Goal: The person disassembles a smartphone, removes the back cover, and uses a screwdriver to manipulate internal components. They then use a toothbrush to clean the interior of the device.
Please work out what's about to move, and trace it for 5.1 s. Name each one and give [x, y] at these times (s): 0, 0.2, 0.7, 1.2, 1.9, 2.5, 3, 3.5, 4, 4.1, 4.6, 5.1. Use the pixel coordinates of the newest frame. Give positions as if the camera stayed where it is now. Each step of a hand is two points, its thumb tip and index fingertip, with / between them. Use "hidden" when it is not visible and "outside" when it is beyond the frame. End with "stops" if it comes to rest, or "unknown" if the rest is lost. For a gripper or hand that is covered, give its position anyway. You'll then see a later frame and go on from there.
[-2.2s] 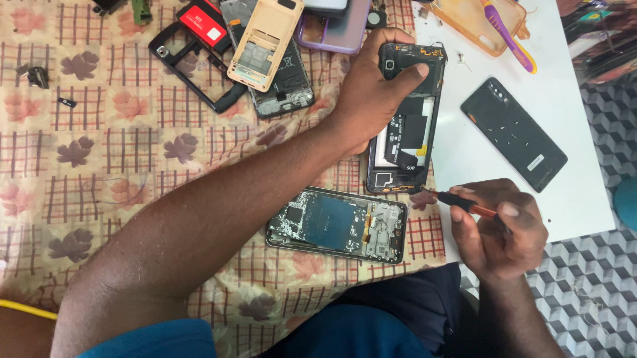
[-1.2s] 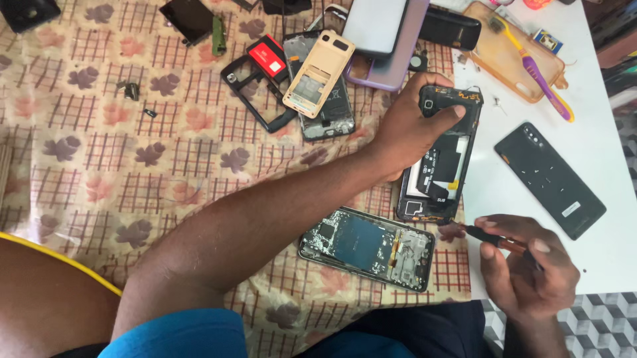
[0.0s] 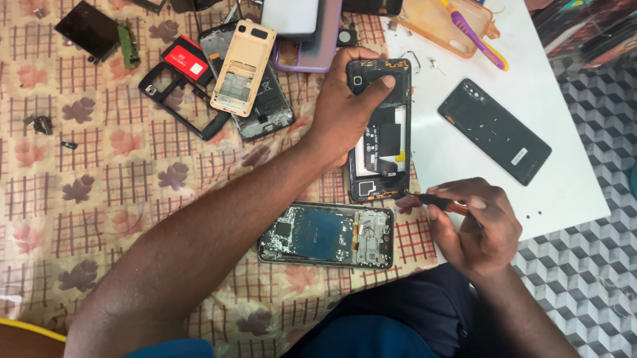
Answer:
black and orange screwdriver: [445, 204] [444, 201] [444, 203] [448, 205] [561, 137] [549, 138] [547, 137] [544, 137] [540, 135] [538, 134] [537, 124] [534, 122]
right hand: [429, 207]/[469, 190] [427, 206]/[468, 188] [434, 212]/[464, 187] [427, 209]/[470, 192] [545, 147]/[612, 117] [532, 145]/[593, 118] [532, 142]/[593, 119] [528, 145]/[588, 119] [526, 142]/[587, 117] [525, 143]/[587, 113] [526, 135]/[584, 105] [519, 132]/[576, 100]

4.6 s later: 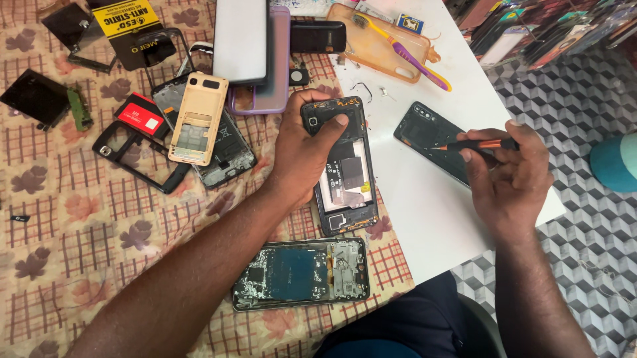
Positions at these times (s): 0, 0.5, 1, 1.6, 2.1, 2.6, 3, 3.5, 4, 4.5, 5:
black and orange screwdriver: [476, 145] [472, 144] [471, 143] [481, 144] [472, 188] [398, 237] [375, 243] [377, 239] [375, 243] [369, 249] [371, 246]
right hand: [469, 154]/[509, 126] [463, 152]/[502, 123] [461, 152]/[501, 123] [471, 153]/[517, 128] [467, 200]/[518, 181] [403, 251]/[430, 216] [375, 253]/[396, 225] [377, 252]/[400, 224] [377, 254]/[394, 228] [373, 257]/[384, 233] [376, 257]/[389, 231]

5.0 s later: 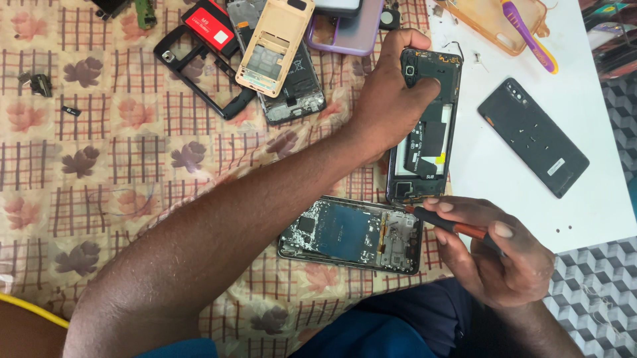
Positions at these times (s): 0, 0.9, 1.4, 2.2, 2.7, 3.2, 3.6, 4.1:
black and orange screwdriver: [453, 226] [457, 223] [453, 225] [448, 229] [443, 228] stops
right hand: [445, 237]/[497, 215] [449, 233]/[507, 211] [446, 232]/[503, 211] [437, 239]/[484, 221] [429, 236]/[473, 216] [423, 233]/[466, 221] [429, 236]/[463, 225] [420, 237]/[455, 219]

